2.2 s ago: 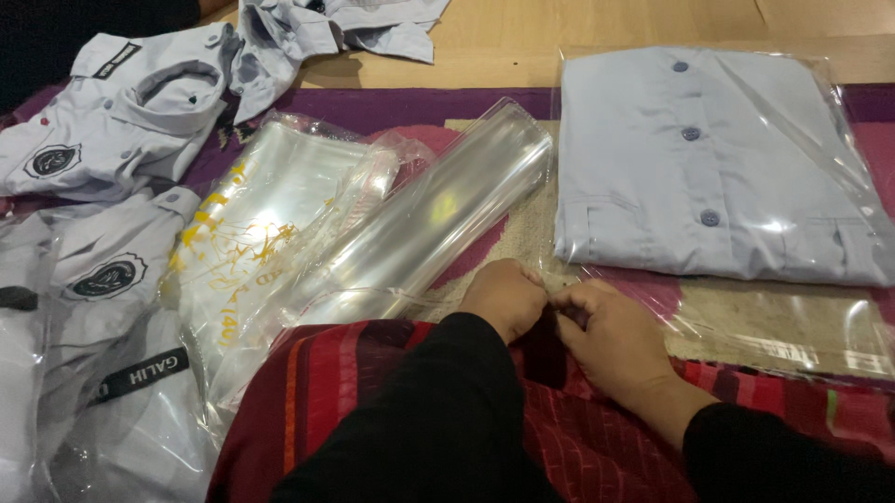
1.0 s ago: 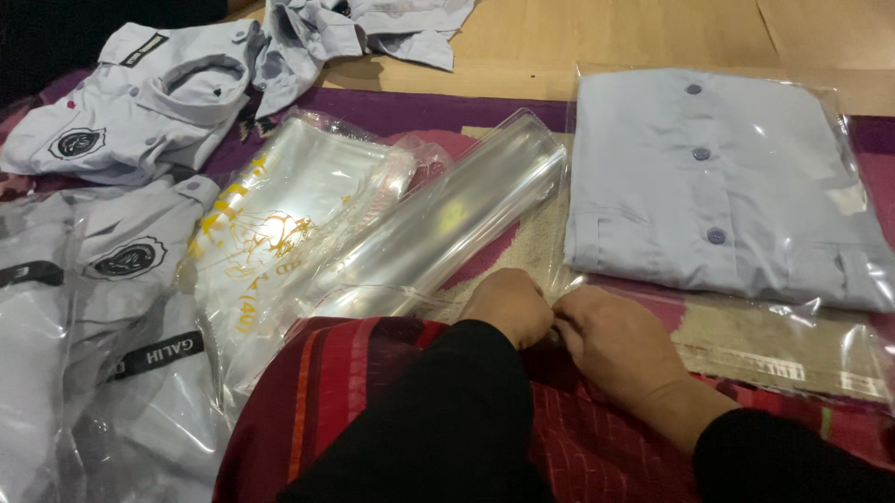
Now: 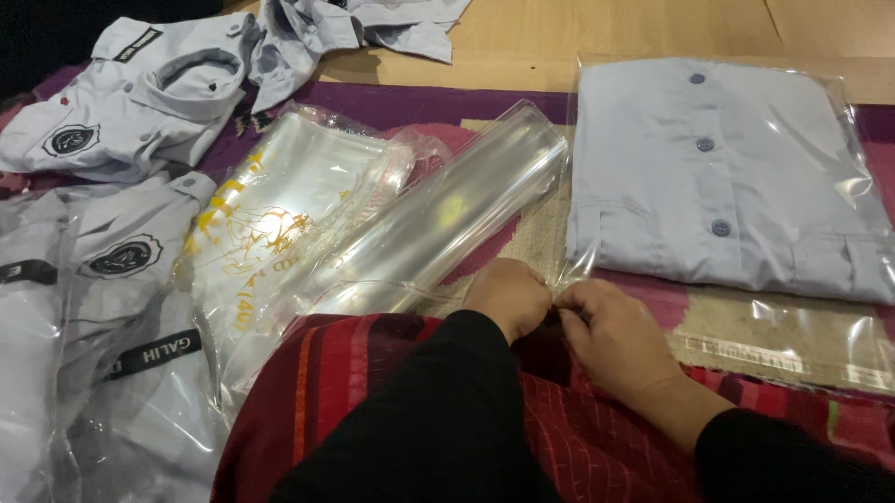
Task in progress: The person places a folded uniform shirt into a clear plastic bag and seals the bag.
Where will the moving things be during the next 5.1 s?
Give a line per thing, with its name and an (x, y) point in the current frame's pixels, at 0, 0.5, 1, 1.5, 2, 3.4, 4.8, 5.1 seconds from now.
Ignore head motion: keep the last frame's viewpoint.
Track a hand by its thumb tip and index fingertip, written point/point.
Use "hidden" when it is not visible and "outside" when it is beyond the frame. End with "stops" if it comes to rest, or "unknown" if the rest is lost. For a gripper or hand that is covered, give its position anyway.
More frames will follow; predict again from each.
folded light-blue uniform shirt in clear bag: (724, 186) (725, 186) (722, 183) (722, 184) (720, 181) (718, 182) (738, 186) (761, 191)
left hand: (540, 287)/(543, 299) (530, 294)/(539, 295) (512, 302)/(514, 311) (507, 307)/(515, 309) (525, 302)/(524, 309) (542, 294)/(540, 299) (504, 306)/(506, 308) (566, 279)/(560, 267)
right hand: (563, 317)/(560, 307) (553, 315)/(551, 305) (558, 313)/(544, 298) (563, 317)/(551, 308) (560, 317)/(556, 319) (561, 326)/(555, 299) (745, 370)/(713, 344) (756, 367)/(730, 339)

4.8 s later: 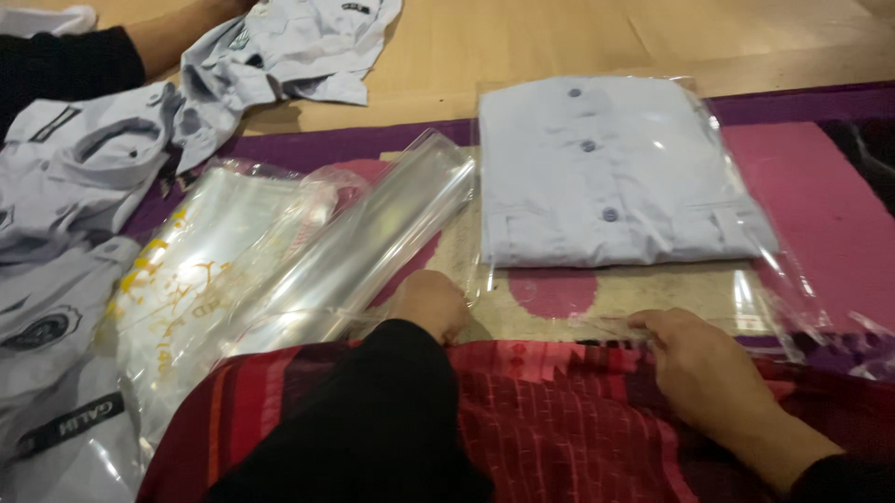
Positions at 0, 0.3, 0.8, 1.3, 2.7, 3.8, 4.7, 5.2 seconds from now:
folded light-blue uniform shirt in clear bag: (618, 179) (626, 179) (631, 181) (633, 181) (635, 189) (625, 184) stops
thin clear adhesive backing strip: (594, 326) (601, 322) (579, 322) (601, 318) (785, 334) hidden hidden hidden
left hand: (443, 320)/(448, 323) (478, 281)/(477, 273) (562, 356)/(564, 333) (555, 349)/(558, 332) (733, 339)/(719, 329) (457, 308)/(501, 262) (477, 322)/(506, 289) (465, 311)/(493, 284)
right hand: (655, 339)/(629, 322) (659, 334)/(637, 313) (597, 317)/(585, 293) (627, 318)/(613, 304) (805, 333)/(821, 352) (790, 298)/(784, 239) (772, 303)/(740, 272) (779, 298)/(753, 263)

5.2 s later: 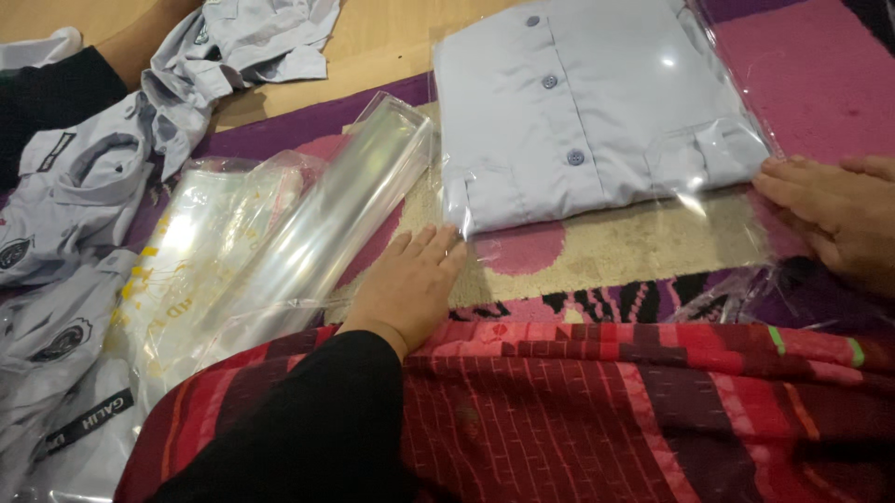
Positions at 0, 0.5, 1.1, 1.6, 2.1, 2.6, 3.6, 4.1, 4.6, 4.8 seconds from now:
folded light-blue uniform shirt in clear bag: (590, 120) (591, 118) (593, 120) (590, 122) (589, 121) (594, 124) (599, 133) (596, 140) stops
left hand: (438, 276)/(467, 244) (433, 282)/(439, 292) (421, 284)/(431, 271) (445, 296)/(483, 265) (441, 280)/(461, 265) (440, 249)/(445, 254) (421, 221)/(431, 239) (421, 218)/(417, 248) (390, 253)/(389, 261) (451, 202)/(442, 194)
right hand: (788, 216)/(756, 181) (801, 220)/(765, 189) (806, 228)/(788, 210) (805, 239)/(759, 200) (804, 216)/(773, 197) (808, 178)/(803, 179) (814, 165)/(813, 165) (797, 173)/(794, 192) (850, 180)/(821, 205) (809, 167)/(834, 200)

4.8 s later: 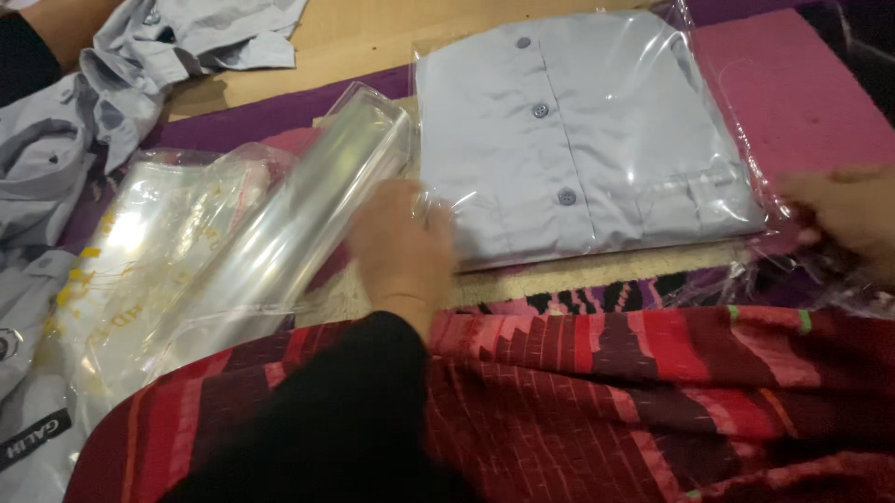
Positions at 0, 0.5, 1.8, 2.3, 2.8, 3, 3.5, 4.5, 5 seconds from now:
folded light-blue uniform shirt in clear bag: (579, 142) (559, 150) (573, 165) (562, 179) (575, 186) (596, 183) (621, 190) (619, 198) (621, 199)
left hand: (434, 204)/(423, 195) (584, 276)/(600, 194) (471, 256)/(479, 253) (537, 254)/(554, 262) (493, 248)/(506, 250) (433, 243)/(440, 250) (447, 244)/(450, 300) (471, 239)/(441, 257) (466, 241)/(455, 260)
right hand: (775, 174)/(797, 206) (727, 203)/(727, 235) (735, 238)/(754, 221) (703, 264)/(709, 278) (715, 267)/(707, 262) (755, 265)/(748, 250) (774, 231)/(785, 271) (777, 245)/(801, 219) (778, 242)/(809, 215)

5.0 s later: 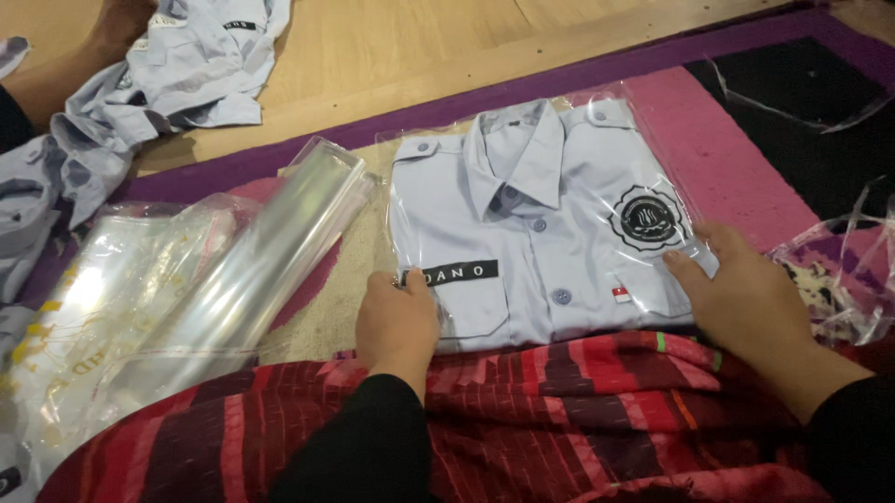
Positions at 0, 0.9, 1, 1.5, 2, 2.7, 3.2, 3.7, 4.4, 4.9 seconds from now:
folded light-blue uniform shirt in clear bag: (543, 226) (537, 268) (542, 272) (559, 272) (580, 266) outside outside outside outside outside
left hand: (410, 271)/(404, 289) (399, 292)/(401, 302) (406, 276)/(409, 300) (424, 310)/(435, 304) (432, 259)/(422, 234) outside unknown
right hand: (673, 255)/(699, 232) (678, 275)/(718, 253) (685, 271)/(731, 260) (691, 279)/(730, 278) (726, 253)/(765, 230) outside unknown

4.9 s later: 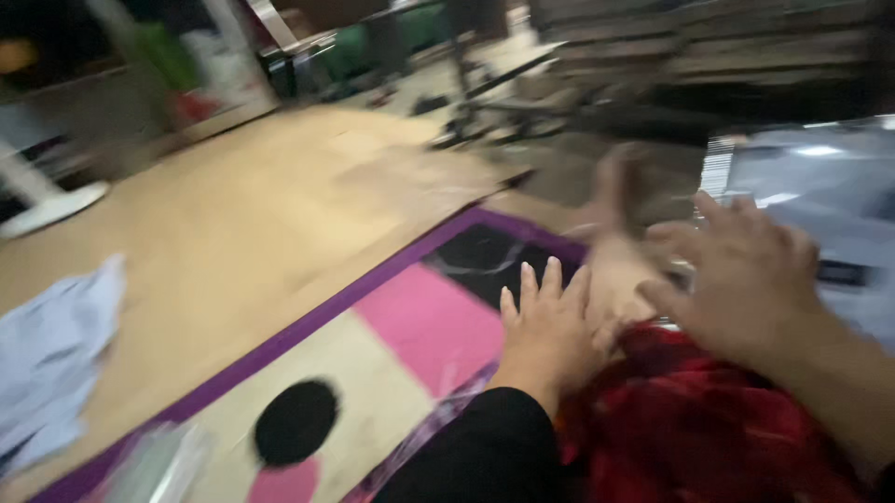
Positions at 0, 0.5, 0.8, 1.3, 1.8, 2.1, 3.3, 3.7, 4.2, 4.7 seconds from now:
curled stack of clear plastic bags: (151, 468) (151, 468) (151, 468) (151, 468) (151, 468) (151, 468) outside outside outside outside
single empty clear plastic bag: hidden hidden hidden hidden (184, 390) (205, 373) (414, 343) (398, 349) (418, 351) (401, 359)
left hand: (617, 312)/(586, 266) (406, 403)/(374, 379) (294, 466)/(270, 453) (210, 488)/(191, 489) (99, 484)/(124, 491) (218, 414)/(236, 413) outside outside/(143, 483) (329, 444)/(296, 450) (374, 421)/(393, 422)
right hand: (642, 287)/(650, 235) (441, 386)/(444, 322) (339, 472)/(339, 416) (337, 491)/(340, 438) outside/(343, 434) (290, 410)/(307, 386) (417, 372)/(419, 370) (418, 364)/(426, 364) (460, 362)/(465, 357) (422, 364)/(410, 393)

